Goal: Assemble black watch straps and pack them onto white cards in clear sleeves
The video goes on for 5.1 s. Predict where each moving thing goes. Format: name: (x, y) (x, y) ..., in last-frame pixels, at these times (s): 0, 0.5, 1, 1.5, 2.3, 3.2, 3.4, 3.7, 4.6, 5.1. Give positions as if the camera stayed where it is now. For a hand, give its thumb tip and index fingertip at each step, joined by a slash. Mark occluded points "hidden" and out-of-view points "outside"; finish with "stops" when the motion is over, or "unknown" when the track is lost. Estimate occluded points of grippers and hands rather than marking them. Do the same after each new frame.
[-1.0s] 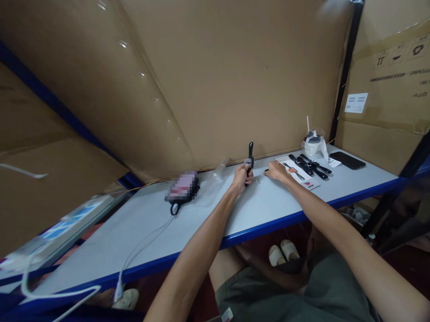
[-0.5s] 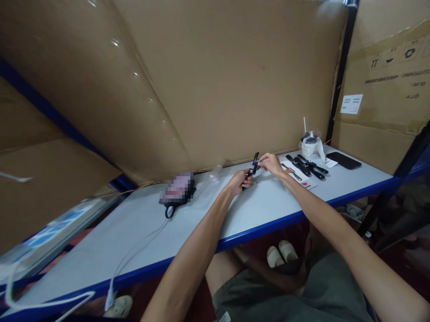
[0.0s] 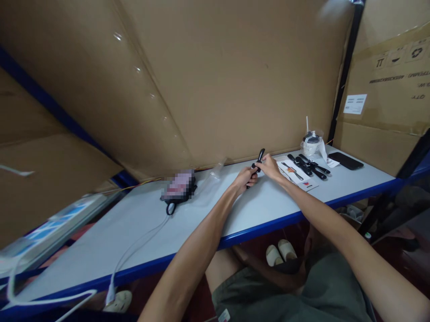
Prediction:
black watch with strap: (256, 167) (256, 162) (252, 157) (252, 157) (238, 161) (257, 175) stops
left hand: (261, 167)/(256, 171) (258, 162)/(255, 167) (253, 157)/(250, 165) (254, 157)/(251, 165) (239, 161)/(238, 165) (258, 175)/(256, 175) (258, 175)/(255, 175) (258, 173)/(255, 174) (256, 171)/(254, 173) (253, 166)/(254, 172)
right hand: (257, 164)/(261, 160) (255, 159)/(257, 164) (253, 154)/(257, 160) (253, 158)/(256, 161) (256, 183)/(253, 181) (258, 167)/(255, 168) (258, 168)/(256, 169) (260, 169)/(258, 169) (258, 167)/(257, 169) (255, 165)/(256, 169)

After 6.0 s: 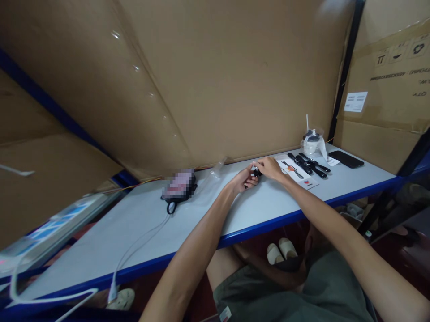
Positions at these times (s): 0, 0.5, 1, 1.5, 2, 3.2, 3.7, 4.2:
black watch with strap: (255, 173) (255, 174) (255, 173) (255, 173) (255, 173) (253, 159) (253, 157) (251, 155)
left hand: (253, 163)/(255, 172) (253, 166)/(254, 173) (255, 165)/(255, 173) (255, 165)/(256, 172) (256, 165)/(256, 172) (257, 160)/(253, 161) stops

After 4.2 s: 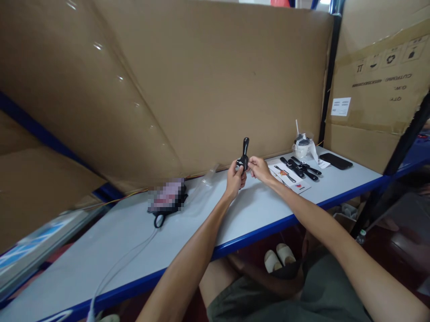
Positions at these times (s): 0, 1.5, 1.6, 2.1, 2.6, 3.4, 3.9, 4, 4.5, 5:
black watch with strap: (243, 161) (247, 165) (246, 164) (233, 164) (275, 162) (304, 167) hidden hidden hidden hidden
clear plastic sleeve: (202, 188) (202, 188) (202, 188) (202, 188) (202, 188) (202, 188) (202, 188) (196, 190) (223, 180) (238, 175)
left hand: (247, 163)/(244, 164) (242, 176)/(245, 164) (243, 173)/(246, 164) (236, 168)/(237, 165) (249, 176)/(253, 178) (247, 180)/(255, 177) (236, 167)/(237, 160) (223, 167)/(219, 161) (229, 183)/(226, 177) (245, 184)/(234, 173)
right hand: (248, 163)/(248, 165) (247, 163)/(248, 170) (246, 162)/(247, 170) (237, 179)/(239, 182) (276, 170)/(282, 174) (296, 174)/(293, 175) (285, 187)/(299, 197) (285, 188)/(299, 197) (283, 190)/(296, 199) (283, 191)/(296, 201)

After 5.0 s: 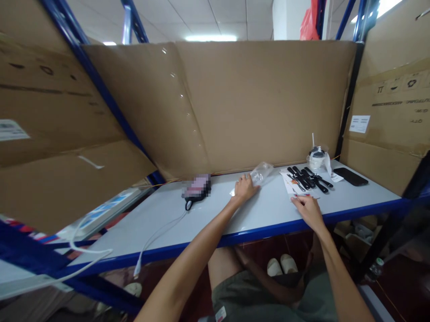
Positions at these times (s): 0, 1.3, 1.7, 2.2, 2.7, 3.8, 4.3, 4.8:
black smartphone: (351, 176) (347, 175) (352, 176) (352, 173) (348, 170) (339, 170) (328, 182) (330, 183)
left hand: (259, 187)/(251, 176) (252, 182)/(243, 177) (253, 182)/(243, 177) (253, 182)/(244, 178) (252, 182)/(243, 177) (249, 180)/(242, 177) stops
right hand: (292, 198)/(303, 209) (347, 180)/(357, 174) (353, 184)/(363, 167) (357, 185)/(363, 169) (347, 181)/(361, 166) (326, 177)/(339, 178) (333, 185)/(328, 175) (331, 186)/(328, 175)

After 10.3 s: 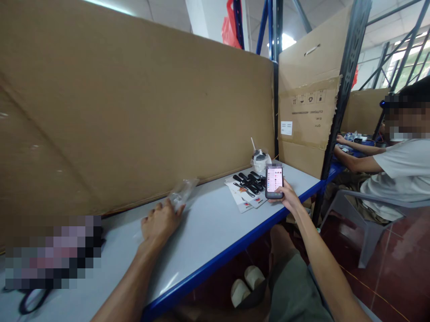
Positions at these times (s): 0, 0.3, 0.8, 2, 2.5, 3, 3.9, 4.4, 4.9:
clear plastic sleeve: (175, 199) (175, 199) (175, 199) (175, 199) (175, 199) (175, 199) (173, 201) (165, 204) (164, 205)
black smartphone: (274, 182) (275, 181) (275, 182) (286, 178) (295, 176) (287, 176) stops
left hand: (183, 203)/(172, 202) (183, 203)/(172, 204) (182, 203)/(172, 204) (183, 203)/(171, 203) (182, 203)/(171, 201) (179, 205)/(166, 202) (179, 207)/(166, 202) (173, 210)/(160, 203) (173, 206)/(158, 207)
right hand: (275, 191)/(273, 178) (273, 187)/(274, 178) (273, 187)/(273, 178) (293, 175)/(282, 172) (291, 173)/(293, 175) (289, 173)/(290, 172) (263, 183)/(259, 181) stops

